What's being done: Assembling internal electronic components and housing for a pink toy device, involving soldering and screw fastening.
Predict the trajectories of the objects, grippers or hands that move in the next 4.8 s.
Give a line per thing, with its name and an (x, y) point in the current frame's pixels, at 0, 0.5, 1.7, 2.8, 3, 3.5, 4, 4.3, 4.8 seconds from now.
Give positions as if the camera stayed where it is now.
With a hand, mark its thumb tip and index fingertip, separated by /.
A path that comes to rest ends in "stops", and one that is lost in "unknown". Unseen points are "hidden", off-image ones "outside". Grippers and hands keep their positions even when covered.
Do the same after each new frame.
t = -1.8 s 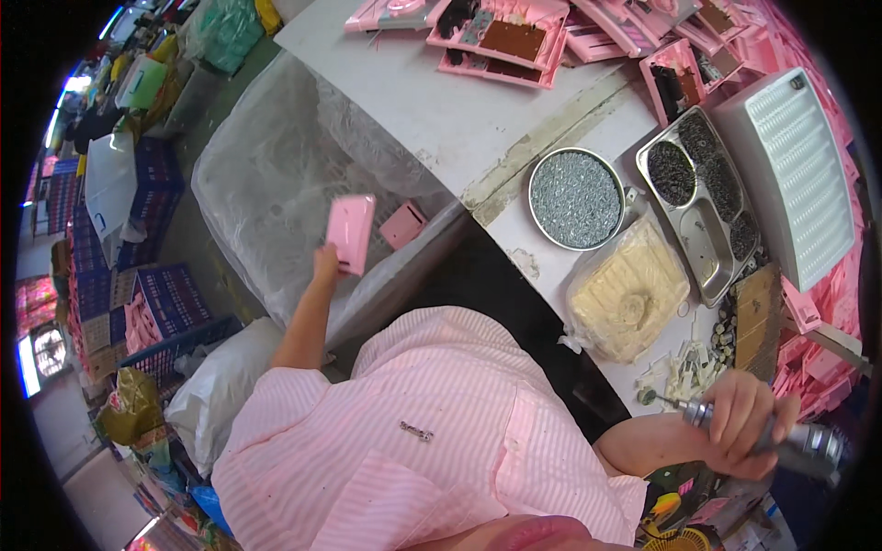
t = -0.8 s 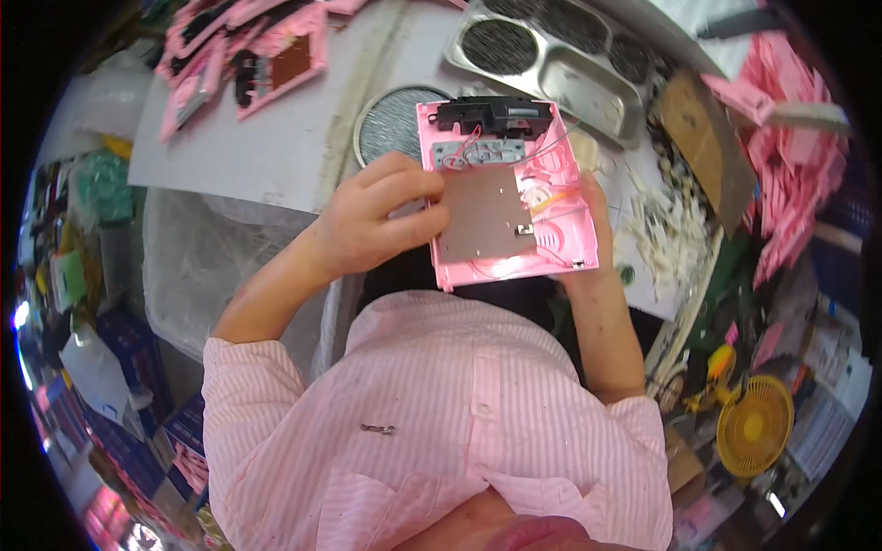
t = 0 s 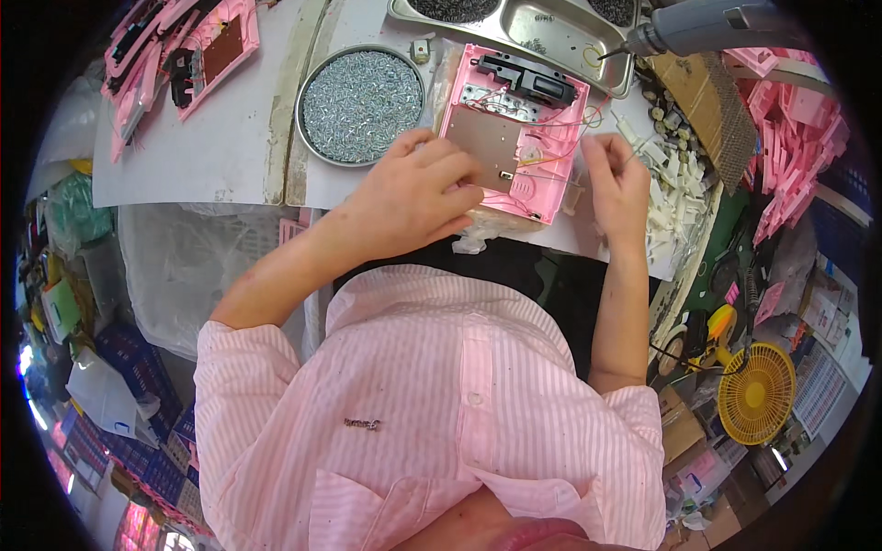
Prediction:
left hand: (462, 214)/(477, 193) (497, 221)/(498, 204) (425, 208)/(417, 206) (442, 218)/(460, 203) (436, 219)/(453, 208) (437, 235)/(458, 220) (433, 225)/(455, 210) (433, 218)/(453, 200) (430, 218)/(457, 201)
right hand: (574, 142)/(580, 153) (586, 182)/(587, 186) (505, 227)/(499, 199) (758, 90)/(755, 79) unknown

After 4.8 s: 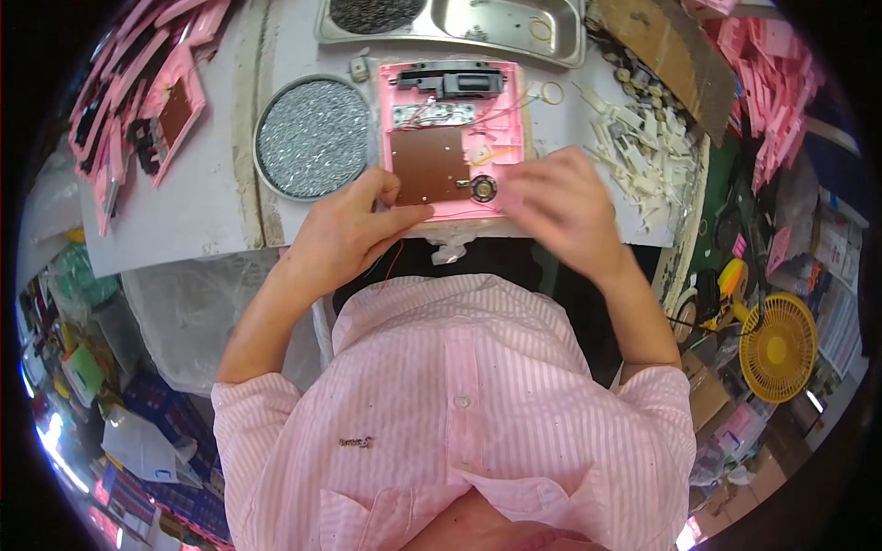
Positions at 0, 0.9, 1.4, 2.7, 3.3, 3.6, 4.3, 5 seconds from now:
white plastic latch: hidden (617, 139) (547, 77) (664, 168) (571, 157) (606, 174) (533, 225) (533, 230)
small metal spring: hidden hidden hidden hidden (545, 179) (465, 183) (484, 220) hidden
left hand: (404, 233)/(427, 211) (489, 2)/outside (511, 112)/(515, 92) (636, 39)/(629, 27) (539, 182)/(558, 159) (451, 193)/(451, 166) (471, 216)/(490, 213) (490, 226)/(498, 212)
right hand: (523, 201)/(523, 180) (619, 154)/(623, 133) (540, 110)/(546, 67) (638, 178)/(656, 151) (563, 172)/(550, 136) (596, 194)/(600, 164) (542, 237)/(548, 212) (546, 237)/(549, 211)

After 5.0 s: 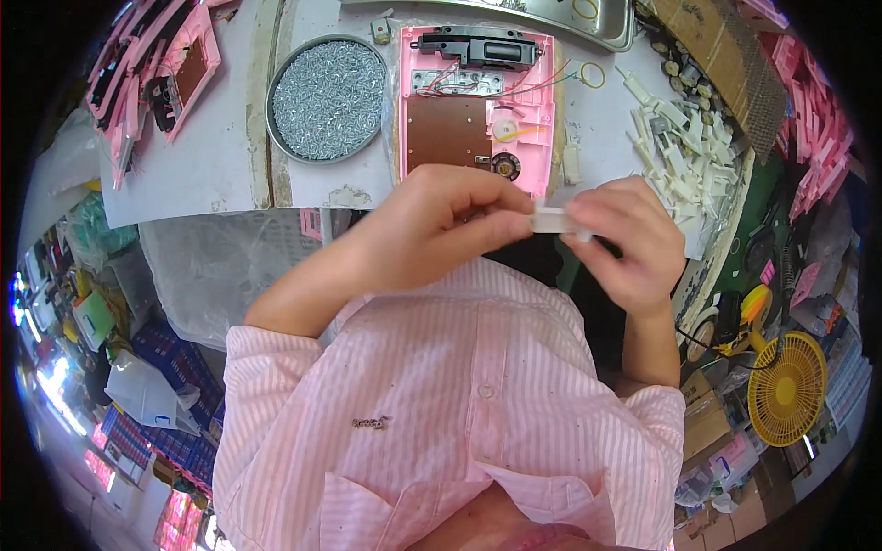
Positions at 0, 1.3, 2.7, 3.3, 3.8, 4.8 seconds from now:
white plastic latch: (553, 220) (524, 123) (525, 130) stops
small silver motor: hidden hidden (647, 164) (693, 185) (716, 214) (650, 221)
left hand: (508, 209)/(519, 196) (491, 178)/(502, 165) unknown
right hand: (569, 230)/(574, 201) (546, 145)/(544, 118) (637, 180)/(652, 155) (684, 206)/(695, 172) (711, 229)/(723, 205) (644, 235)/(659, 208)

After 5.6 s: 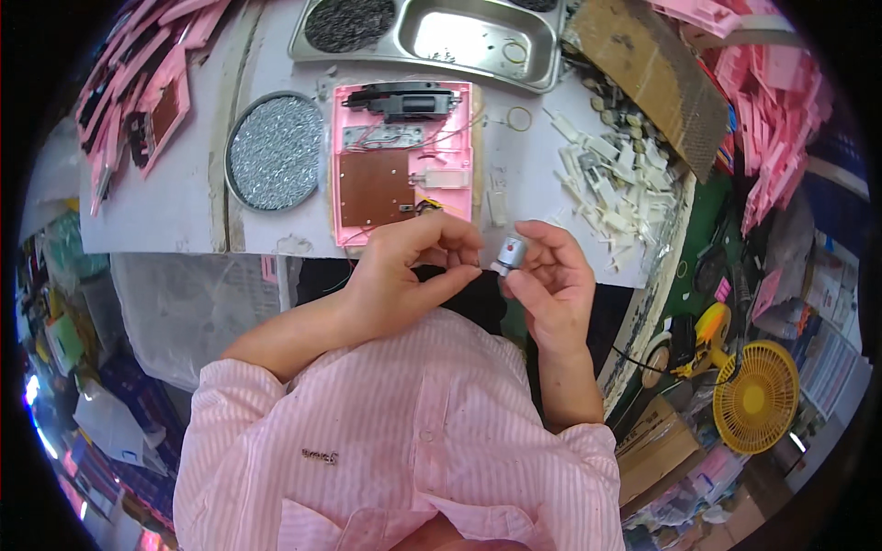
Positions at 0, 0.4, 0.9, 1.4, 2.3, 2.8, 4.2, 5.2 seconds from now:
small silver motor: (511, 252) (485, 244) (476, 251) (466, 268) (523, 216) (537, 163) hidden (437, 139)
left hand: (468, 272)/(478, 242) (460, 268)/(462, 225) (454, 268)/(451, 254) (443, 274)/(440, 259) (446, 155)/(433, 142) (429, 146)/(429, 139) (377, 151)/(361, 138) (354, 139)/(345, 111)
right hand: (508, 279)/(520, 223) (483, 273)/(493, 219) (472, 271)/(489, 231) (460, 282)/(471, 266) (519, 228)/(530, 209) (530, 179)/(540, 151) (419, 150)/(420, 142) (451, 166)/(451, 152)

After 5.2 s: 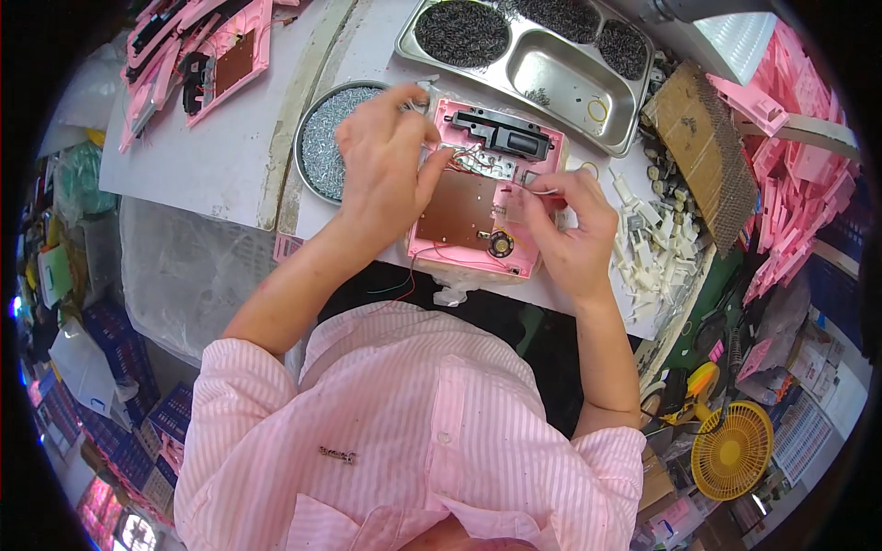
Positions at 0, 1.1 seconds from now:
left hand: (446, 154)/(449, 125) (516, 200)/(514, 191)
right hand: (528, 205)/(533, 192) (725, 414)/(720, 414)

